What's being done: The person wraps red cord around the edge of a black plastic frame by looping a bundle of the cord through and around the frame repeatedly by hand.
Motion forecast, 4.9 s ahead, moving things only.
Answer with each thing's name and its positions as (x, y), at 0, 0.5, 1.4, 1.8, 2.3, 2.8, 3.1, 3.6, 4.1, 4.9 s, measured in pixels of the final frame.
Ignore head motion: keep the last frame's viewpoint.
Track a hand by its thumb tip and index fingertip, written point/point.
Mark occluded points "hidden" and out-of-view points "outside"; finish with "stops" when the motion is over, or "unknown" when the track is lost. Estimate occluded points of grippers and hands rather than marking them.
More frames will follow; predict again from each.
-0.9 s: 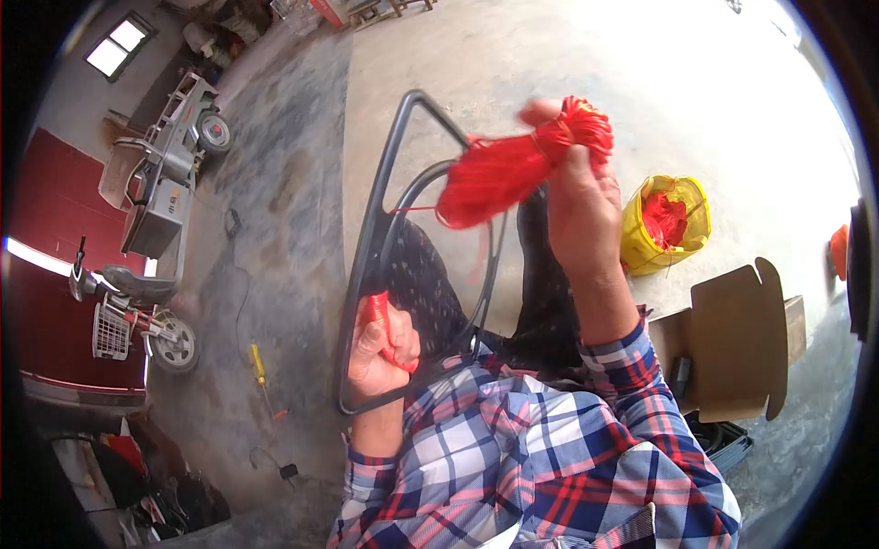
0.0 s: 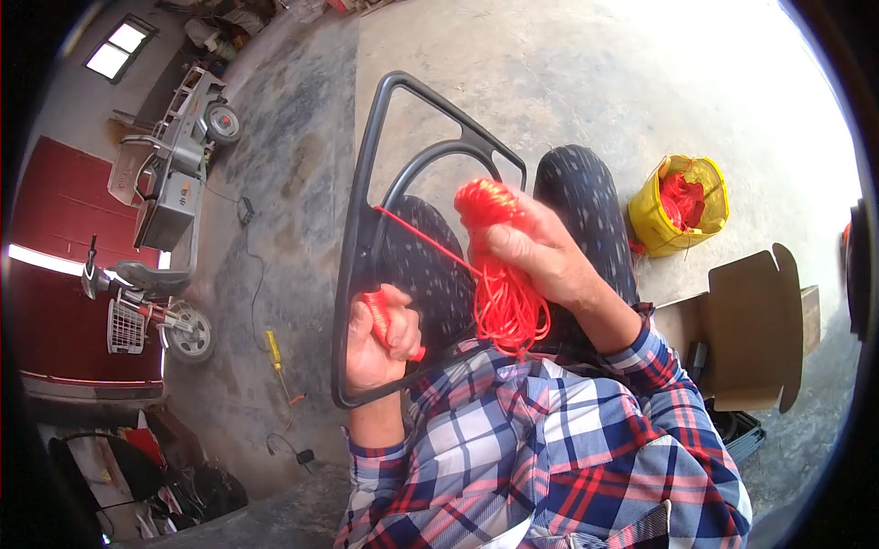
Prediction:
black plastic frame: (429, 236) (410, 260) (449, 252) (436, 256) (449, 258) (430, 261) (419, 269) (460, 255) (463, 252) (426, 268)
bundle of red cord: (501, 264) (441, 329) (427, 254) (367, 259) (414, 227) (510, 259) (644, 241) (428, 247) (410, 249) (569, 304)
left hand: (351, 307)/(401, 295) (340, 245)/(357, 209) (385, 300)/(387, 295) (375, 303)/(365, 285) (398, 301)/(397, 281) (388, 272)/(395, 265) (353, 282)/(363, 286) (412, 288)/(409, 281) (424, 288)/(421, 263) (368, 279)/(375, 285)
right hand: (488, 229)/(465, 211) (421, 342)/(427, 300) (414, 233)/(414, 231) (416, 238)/(400, 215) (405, 253)/(411, 210) (566, 257)/(509, 183) (670, 181)/(611, 191) (427, 247)/(421, 239) (417, 281)/(410, 224) (559, 279)/(531, 278)

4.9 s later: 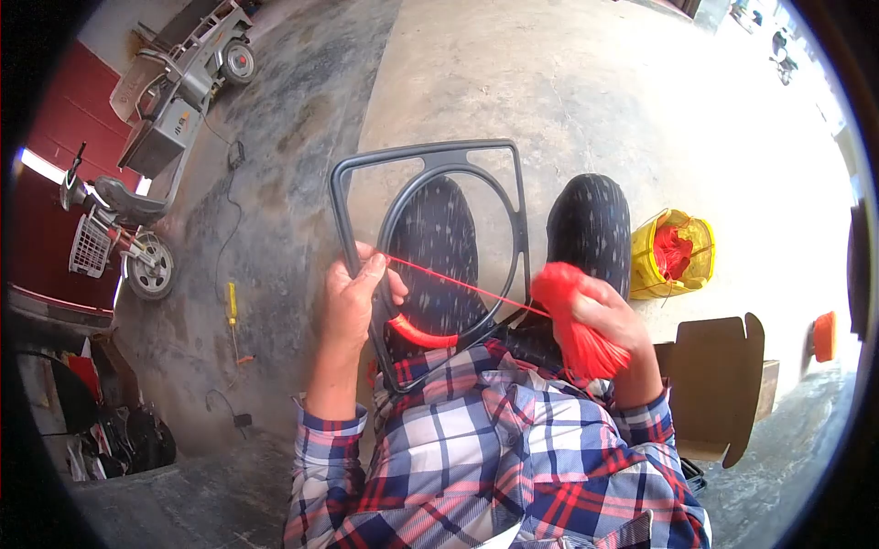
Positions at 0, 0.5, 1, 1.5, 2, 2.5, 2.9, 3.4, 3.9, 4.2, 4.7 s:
black plastic frame: (439, 254) (484, 252) (487, 249) (456, 246) (451, 250) (481, 246) (491, 249) (440, 249) (481, 248) (477, 244) (481, 251)
bundle of red cord: (580, 320) (469, 243) (443, 217) (576, 225) (531, 262) (424, 214) (475, 206) (537, 358) (434, 220) (427, 220) (436, 223)
left hand: (378, 251)/(381, 259) (427, 265)/(424, 266) (434, 271)/(433, 268) (402, 260)/(397, 252) (396, 258)/(403, 269) (421, 277)/(418, 273) (434, 271)/(407, 206) (382, 253)/(386, 254) (431, 266)/(431, 267) (423, 268)/(420, 263) (430, 272)/(427, 271)
right hand: (580, 294)/(545, 288) (465, 237)/(463, 231) (455, 251)/(479, 194) (639, 178)/(576, 155) (523, 238)/(511, 231) (492, 228)/(486, 214) (484, 227)/(497, 194) (547, 354)/(505, 329) (463, 239)/(444, 226) (624, 414)/(540, 376) outside

